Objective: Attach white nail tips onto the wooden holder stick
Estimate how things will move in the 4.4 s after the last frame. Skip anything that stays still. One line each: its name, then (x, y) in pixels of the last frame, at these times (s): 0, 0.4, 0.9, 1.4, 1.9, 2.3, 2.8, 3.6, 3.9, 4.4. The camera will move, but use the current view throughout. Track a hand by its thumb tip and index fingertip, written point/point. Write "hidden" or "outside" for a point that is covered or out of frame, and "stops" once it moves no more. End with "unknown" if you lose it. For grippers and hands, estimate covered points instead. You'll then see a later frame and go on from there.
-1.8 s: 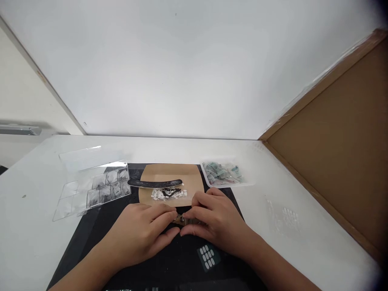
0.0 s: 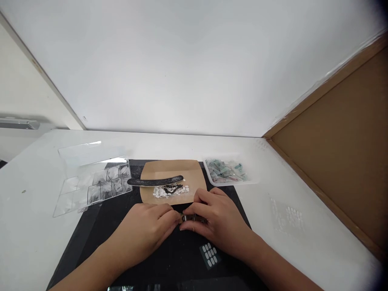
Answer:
left hand: (178, 223)/(176, 219) (176, 220)/(175, 222) (176, 219)/(176, 220) (176, 218)/(176, 219) (187, 227)/(183, 220) (189, 219)/(182, 220) (186, 218)/(182, 222) stops
right hand: (180, 227)/(186, 214) (180, 230)/(186, 214) (187, 213)/(189, 218) (192, 211)/(193, 223) (192, 212)/(194, 225) (191, 211)/(196, 223) (192, 210)/(196, 222) (191, 212)/(194, 223) stops

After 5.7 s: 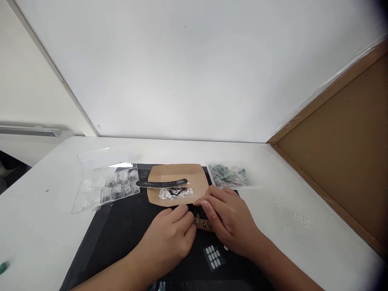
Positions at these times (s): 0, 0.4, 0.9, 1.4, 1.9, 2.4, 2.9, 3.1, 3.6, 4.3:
left hand: (194, 225)/(188, 233) (192, 223)/(187, 231) (189, 221)/(189, 223) (193, 223)/(189, 224) (192, 226)/(195, 227) (194, 233)/(206, 220) (195, 237)/(214, 217) (204, 243)/(213, 209) (204, 234)/(207, 196) (201, 230)/(204, 194)
right hand: (204, 201)/(203, 212) (206, 196)/(197, 189) (215, 187)/(203, 180) (205, 190)/(205, 192) (211, 184)/(209, 182) (217, 182)/(209, 171) (221, 204)/(204, 169) (233, 205)/(194, 180) (241, 189)/(192, 189) (251, 193)/(198, 187)

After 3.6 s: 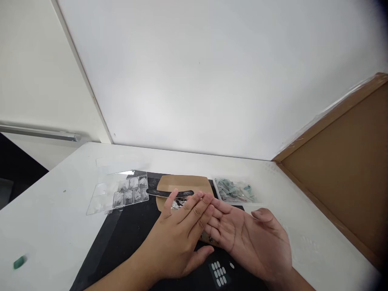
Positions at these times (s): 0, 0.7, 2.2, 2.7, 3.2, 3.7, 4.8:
left hand: (211, 245)/(215, 208) (208, 241)/(212, 205) (203, 238)/(203, 195) (193, 220)/(197, 189) (194, 220)/(197, 189) (181, 215)/(185, 196) (162, 200)/(183, 186)
right hand: (247, 203)/(200, 200) (256, 208)/(207, 198) (262, 197)/(207, 191) (265, 201)/(205, 196) (272, 191)/(212, 183) (274, 191)/(236, 181) (229, 194)/(218, 178)

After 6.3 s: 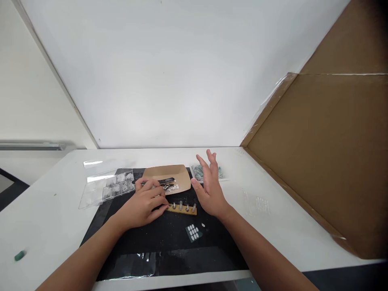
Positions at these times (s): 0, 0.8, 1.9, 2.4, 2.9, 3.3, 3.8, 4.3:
left hand: (167, 204)/(166, 206) (167, 204)/(166, 206) (167, 205)/(167, 205) (168, 207)/(167, 207) (167, 207)/(167, 209) (168, 206)/(170, 207) (166, 198)/(168, 198) (168, 205)/(169, 203)

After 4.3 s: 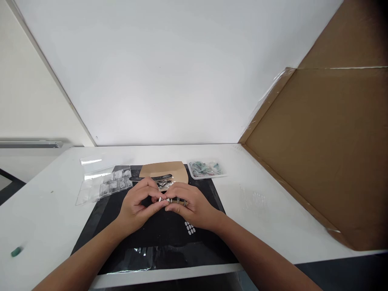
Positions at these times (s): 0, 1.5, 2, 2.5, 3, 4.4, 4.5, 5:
small metal nail stand with white tip: (165, 200) (172, 205) stops
left hand: (165, 200)/(166, 198) (166, 205)/(171, 204) (167, 204)/(171, 204) (167, 204)/(171, 202) (167, 204)/(170, 203) (163, 209)/(167, 209) (164, 209)/(167, 209) (168, 211)/(172, 206)
right hand: (164, 208)/(163, 204) (174, 205)/(185, 211) (173, 204)/(184, 211) (174, 202)/(184, 211) (173, 201)/(183, 212) (171, 199)/(181, 210) (170, 199)/(181, 210) (171, 196)/(180, 209)

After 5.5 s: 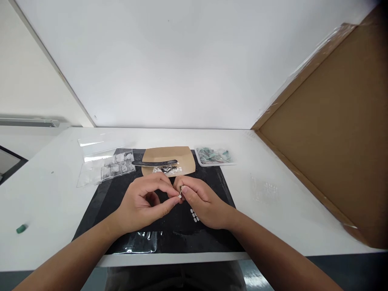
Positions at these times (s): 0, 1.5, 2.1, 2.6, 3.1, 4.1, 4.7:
small metal nail stand with white tip: (181, 194) (181, 181) (184, 174) (183, 175) (174, 180) (169, 186) (170, 190)
left hand: (177, 199)/(179, 198) (158, 168)/(160, 169) (153, 164)/(155, 164) (154, 164)/(156, 165) (167, 187)/(176, 177) (168, 184)/(172, 185) (168, 192)/(174, 183)
right hand: (179, 186)/(184, 200) (181, 173)/(176, 187) (185, 169)/(181, 178) (184, 168)/(179, 179) (177, 175)/(167, 189) (181, 197)/(174, 177) (182, 195)/(172, 172)

